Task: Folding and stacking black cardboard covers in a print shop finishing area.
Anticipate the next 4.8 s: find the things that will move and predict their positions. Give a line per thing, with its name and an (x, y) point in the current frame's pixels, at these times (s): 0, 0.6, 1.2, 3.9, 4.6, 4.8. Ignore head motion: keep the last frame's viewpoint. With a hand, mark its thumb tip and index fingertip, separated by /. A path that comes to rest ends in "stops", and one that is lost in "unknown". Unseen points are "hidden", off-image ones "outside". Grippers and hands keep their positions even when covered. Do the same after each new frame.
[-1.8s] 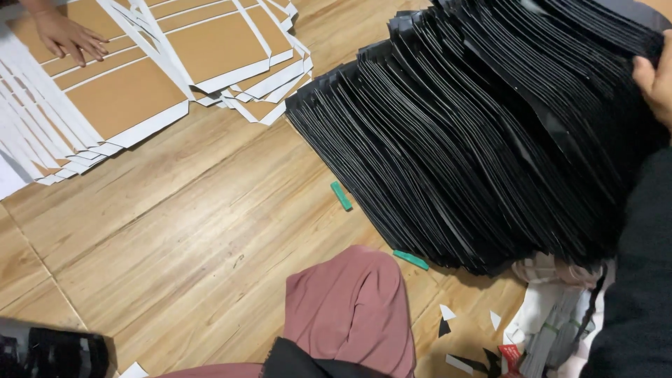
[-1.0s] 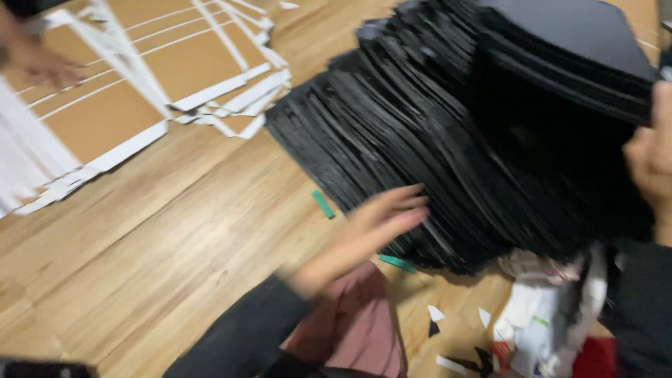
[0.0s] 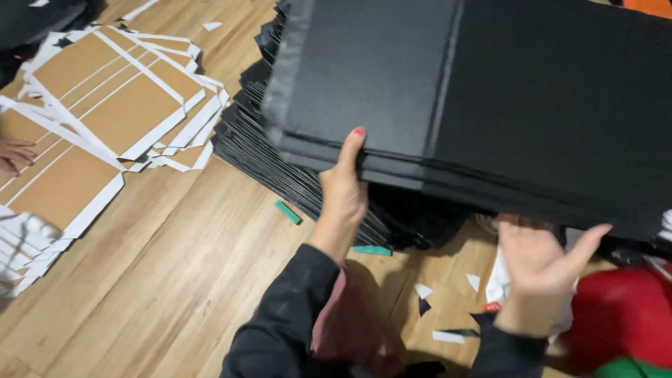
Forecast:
bunch of black cardboard covers: (472, 110) (208, 277) outside outside stops
large black cardboard cover: hidden hidden hidden outside (146, 287) (123, 300)
small black cover with brown inside: hidden hidden hidden hidden (236, 323) (207, 318)
left hand: (351, 137)/(357, 138) outside unknown
right hand: (602, 228)/(564, 199) (358, 274)/(338, 242) outside outside (139, 299)/(100, 288) (145, 285)/(139, 279)

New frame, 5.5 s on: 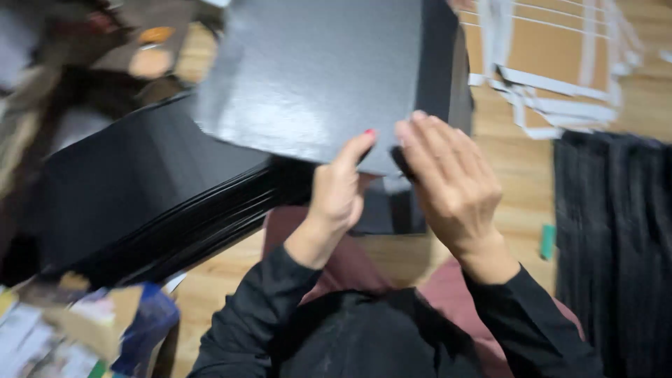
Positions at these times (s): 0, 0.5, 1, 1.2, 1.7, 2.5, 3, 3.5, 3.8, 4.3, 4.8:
large black cardboard cover: (346, 79) (128, 153) (178, 151) stops
small black cover with brown inside: (388, 208) (388, 208) (372, 201) (422, 200) (431, 190) (410, 183) (381, 198) (403, 250) (416, 220) (403, 199) (399, 205)
left hand: (375, 133)/(369, 136) (98, 216)/(96, 224) (209, 252)/(163, 255) (300, 251)/(267, 230) (407, 214)/(421, 201) (386, 170)/(388, 166) (387, 208)/(383, 203) (393, 265)/(378, 228) (378, 180)/(384, 174) (373, 139)/(382, 127) (393, 189)/(399, 160)
right hand: (425, 149)/(401, 123) (228, 180)/(197, 164) (354, 222)/(345, 205) (442, 213)/(436, 212) (484, 224)/(484, 229) (483, 247)/(487, 251) (492, 258)/(517, 262) (492, 282)/(475, 252) (505, 212)/(496, 202) (480, 157)/(480, 151) (441, 159)/(447, 139)

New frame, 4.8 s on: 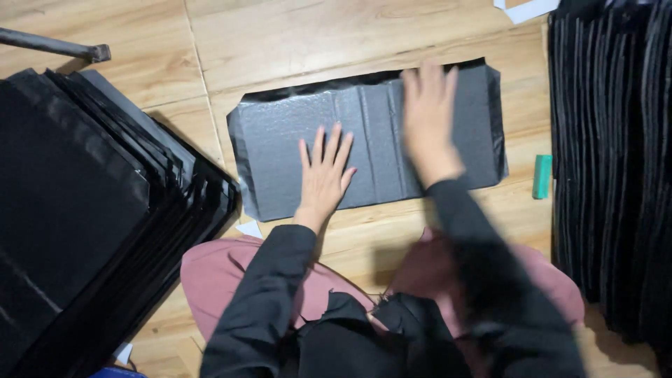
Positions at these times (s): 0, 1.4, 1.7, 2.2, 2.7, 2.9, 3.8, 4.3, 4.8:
small black cover with brown inside: (368, 142) (368, 118) (396, 149) (415, 179) (406, 176) (394, 129) (373, 90) (377, 94) (370, 95)
left hand: (352, 167)/(346, 129) (370, 161)/(375, 149) (383, 136)/(377, 132) (422, 183)/(410, 174) (383, 194)/(379, 182) (368, 120)/(377, 111) (326, 189)/(325, 186) (350, 196)/(350, 188) (359, 192)/(361, 190)
right hand: (403, 107)/(404, 77) (433, 175)/(434, 147) (502, 139)/(489, 105) (481, 172)/(479, 164) (561, 160)/(548, 150) (577, 156)/(556, 143) (413, 173)/(406, 171) (440, 167)/(440, 155) (426, 169)/(430, 154)

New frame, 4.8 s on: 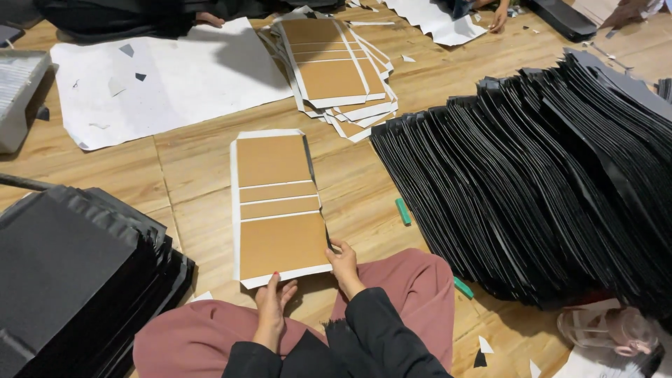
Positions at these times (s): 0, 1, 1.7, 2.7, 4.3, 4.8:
small black cover with brown inside: (279, 205) (279, 89) (195, 114) stops
black cardboard cover: hidden hidden hidden hidden (650, 98) (632, 86)
left hand: (275, 276)/(280, 277) (242, 54)/(233, 44) (271, 289)/(271, 273) (274, 318)/(274, 322) (258, 286)/(262, 287) (256, 297)/(258, 297)
right hand: (328, 252)/(331, 241) (310, 281)/(311, 263) (305, 281)/(306, 274) (302, 337)/(303, 339) outside (655, 112)/(656, 114)

